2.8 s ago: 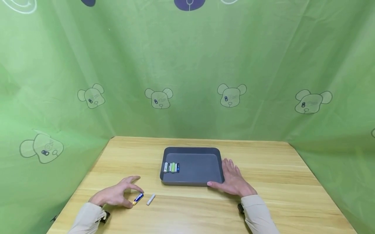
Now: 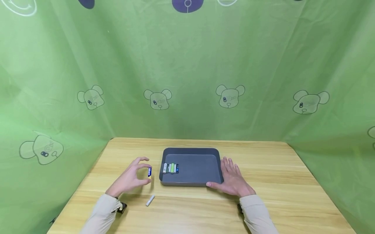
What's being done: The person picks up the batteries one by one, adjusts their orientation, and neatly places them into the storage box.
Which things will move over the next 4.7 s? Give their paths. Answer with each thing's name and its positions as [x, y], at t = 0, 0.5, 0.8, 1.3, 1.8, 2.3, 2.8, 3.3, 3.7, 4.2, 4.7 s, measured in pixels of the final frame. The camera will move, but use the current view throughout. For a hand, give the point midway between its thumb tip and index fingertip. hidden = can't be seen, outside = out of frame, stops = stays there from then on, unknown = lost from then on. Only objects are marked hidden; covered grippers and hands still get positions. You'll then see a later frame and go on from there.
blue and yellow battery: [149, 173] [160, 163] [167, 161] [175, 161] [177, 165] [178, 166] stops
left hand: [161, 173] [172, 163] [177, 161] [185, 162] [187, 165] [189, 167] [190, 167] unknown

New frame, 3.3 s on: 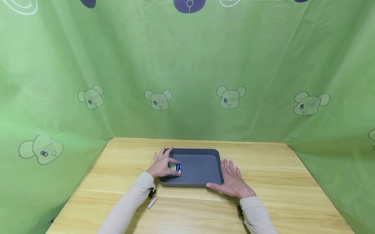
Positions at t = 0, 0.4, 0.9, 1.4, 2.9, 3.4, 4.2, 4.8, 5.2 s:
white battery: [152, 203] [152, 203] [152, 203] [152, 203] [153, 196] [155, 194] [165, 174] [175, 166] [179, 166]

